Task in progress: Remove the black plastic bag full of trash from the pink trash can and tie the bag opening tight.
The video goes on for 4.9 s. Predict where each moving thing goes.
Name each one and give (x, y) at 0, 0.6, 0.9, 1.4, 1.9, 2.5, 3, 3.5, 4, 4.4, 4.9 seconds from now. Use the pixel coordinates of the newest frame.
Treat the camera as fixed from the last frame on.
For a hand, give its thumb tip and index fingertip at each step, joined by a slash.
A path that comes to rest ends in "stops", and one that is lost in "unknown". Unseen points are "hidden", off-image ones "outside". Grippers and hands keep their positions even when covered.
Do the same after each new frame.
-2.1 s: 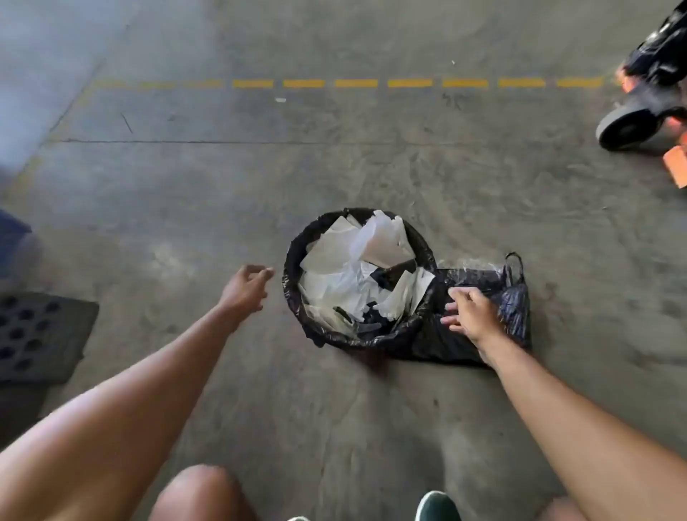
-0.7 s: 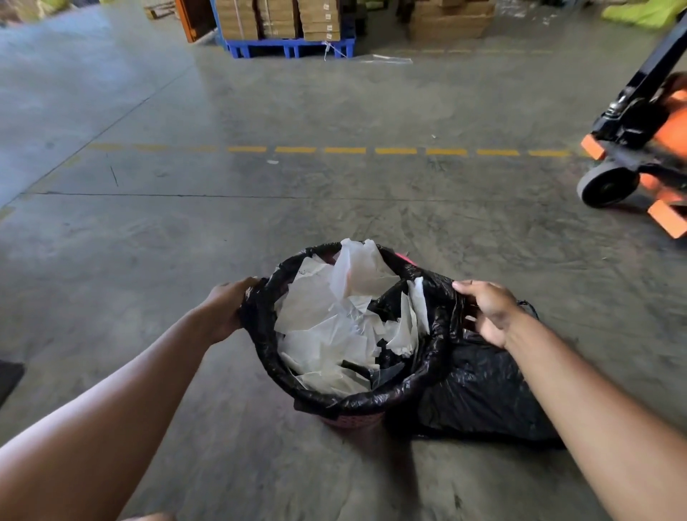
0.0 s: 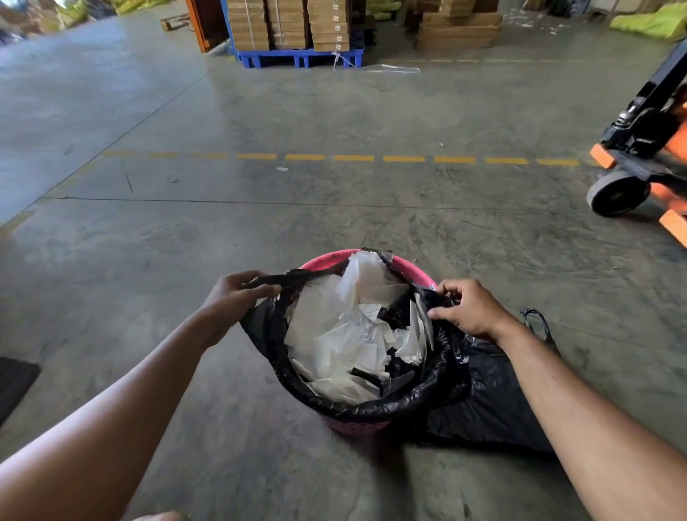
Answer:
black plastic bag full of trash: (354, 333) (358, 338) (359, 343) (360, 334) (363, 333) (368, 335) (369, 342) (365, 344) (363, 345) (353, 349) (366, 351)
left hand: (277, 289)/(275, 289) (270, 351)/(264, 338) (243, 303)/(231, 308) (267, 224)/(269, 238) (299, 226)/(307, 242) (358, 270)/(363, 248) (396, 299)/(393, 267) (378, 246)/(393, 274) (380, 259)/(398, 287) (364, 261)/(370, 272) (348, 331)/(356, 321)
right hand: (429, 316)/(435, 307) (437, 387)/(444, 385) (456, 351)/(458, 348) (467, 263)/(470, 272) (419, 244)/(419, 245) (325, 339)/(331, 337) (381, 259)/(392, 269) (393, 281)/(376, 260) (384, 273)/(380, 269) (364, 317)/(370, 321) (384, 282)/(355, 253)

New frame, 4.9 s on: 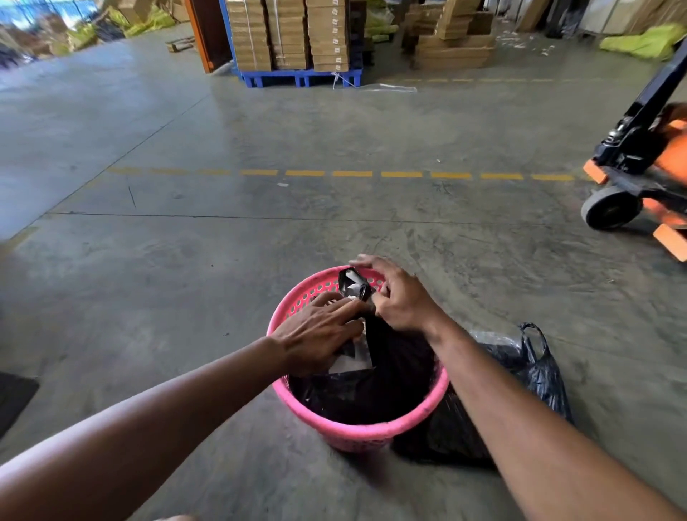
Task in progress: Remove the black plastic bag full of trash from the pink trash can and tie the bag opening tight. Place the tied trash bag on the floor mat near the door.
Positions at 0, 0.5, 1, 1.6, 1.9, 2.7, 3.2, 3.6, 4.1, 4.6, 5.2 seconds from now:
black plastic bag full of trash: (363, 365) (363, 365) (362, 366) (365, 368) (364, 371) (348, 375) (347, 372) (352, 374) (368, 366) (364, 340) (210, 202)
pink mesh trash can: (357, 359) (357, 359) (357, 359) (357, 359) (357, 359) (357, 359) (357, 359) (357, 359) (357, 359) (359, 364) (371, 345)
left hand: (345, 346)/(353, 336) (351, 312)/(342, 314) (305, 353)/(299, 351) (359, 302)/(370, 306) (371, 308)/(375, 324) (360, 316)/(359, 301) (342, 312)/(360, 304) (329, 328)/(334, 330) (359, 349)/(361, 325) (345, 283)/(353, 266) (141, 115)/(157, 89)
right hand: (380, 297)/(352, 269) (369, 311)/(367, 305) (418, 335)/(409, 327) (390, 301)/(396, 303) (375, 294)/(370, 288) (359, 343)/(367, 329) (370, 331)/(371, 331) (373, 339)/(371, 334) (440, 324)/(461, 305) (447, 337)/(447, 332) (263, 227)/(310, 158)

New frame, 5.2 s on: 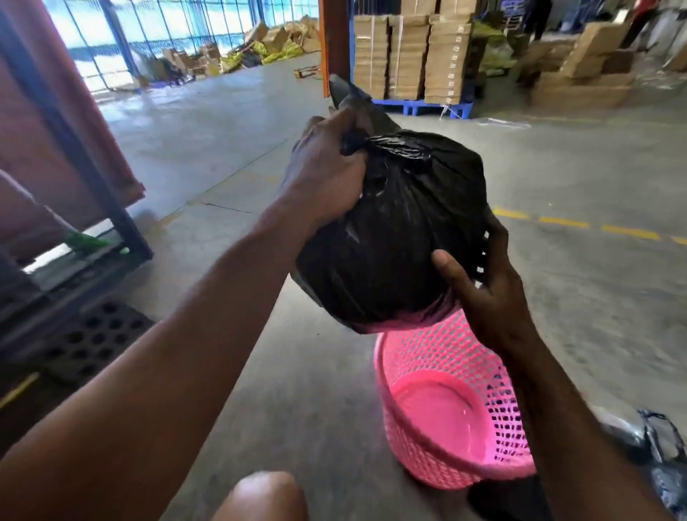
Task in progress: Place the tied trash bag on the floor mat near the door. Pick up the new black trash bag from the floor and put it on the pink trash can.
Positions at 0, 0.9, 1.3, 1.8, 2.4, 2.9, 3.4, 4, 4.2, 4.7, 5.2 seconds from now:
black plastic bag full of trash: (392, 228) (58, 413) (40, 402) (15, 405) hidden hidden hidden hidden hidden hidden hidden
pink mesh trash can: (456, 392) (456, 392) (456, 392) (456, 392) (437, 386) (466, 387) (467, 379) (468, 388) (474, 390) (484, 404) (484, 404)
new black trash bag: (639, 478) (639, 478) (639, 478) (639, 478) (639, 478) (639, 478) outside outside outside outside (518, 302)
left hand: (361, 155)/(377, 137) (51, 373)/(45, 366) (62, 450)/(51, 424) (97, 377)/(98, 362) (490, 437)/(489, 405) (530, 481)/(510, 465) (507, 463)/(505, 451) (507, 476)/(500, 465) (530, 484)/(513, 476) (579, 272)/(578, 299) (505, 230)/(499, 227)
right hand: (439, 257)/(480, 202) (82, 396)/(135, 346) (64, 448)/(81, 400) (115, 391)/(123, 374) (496, 320)/(492, 325) outside (560, 515)/outside (621, 488)/(612, 490) outside/(679, 444) (656, 377)/(611, 359) (633, 339)/(624, 349)

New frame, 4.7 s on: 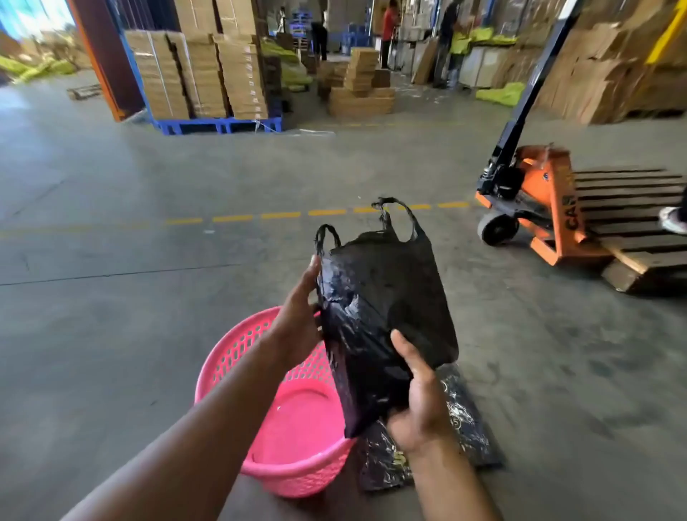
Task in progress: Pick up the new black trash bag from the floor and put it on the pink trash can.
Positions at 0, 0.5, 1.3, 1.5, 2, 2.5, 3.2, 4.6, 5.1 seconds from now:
new black trash bag: (381, 317) (282, 312) (279, 344) (284, 326) (297, 409) (292, 408) (295, 422) (297, 403) (295, 414)
left hand: (328, 265)/(346, 285) (252, 248)/(249, 245) (249, 286)/(251, 290) (276, 342)/(280, 348) (272, 390)/(267, 401) (218, 385)/(225, 388) (139, 414)/(143, 399) (183, 399)/(194, 398) (216, 367)/(205, 357)
right hand: (389, 333)/(370, 328) (381, 306)/(385, 313) (318, 331)/(325, 311) (306, 365)/(313, 360) (295, 392)/(306, 405) (344, 359)/(343, 356) (422, 388)/(420, 404) (385, 341)/(378, 340) (338, 345)/(339, 338)

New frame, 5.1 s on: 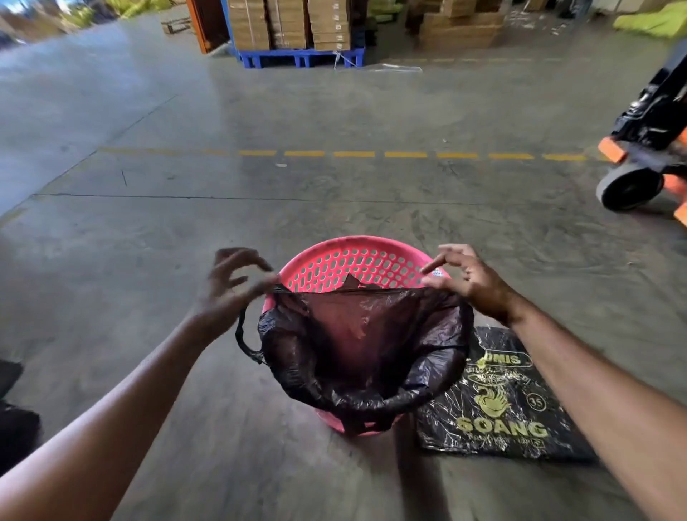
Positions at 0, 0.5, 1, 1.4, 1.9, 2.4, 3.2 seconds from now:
pink mesh trash can: (363, 331) (364, 338) (359, 357) (363, 343) (365, 348) (359, 333) (365, 329)
new black trash bag: (363, 352) (365, 344) (362, 356) (365, 337) (367, 342) (358, 323) (365, 318)
left hand: (284, 284)/(273, 272) (293, 262)/(288, 271) (294, 265)/(288, 272) (281, 308)/(282, 317) (253, 297)/(261, 310) (272, 331)/(279, 304) (280, 314)/(279, 292)
right hand: (425, 285)/(424, 278) (418, 256)/(429, 263) (405, 254)/(412, 260) (419, 263)/(416, 270) (478, 309)/(467, 319) (437, 310)/(429, 303) (444, 315)/(439, 311)

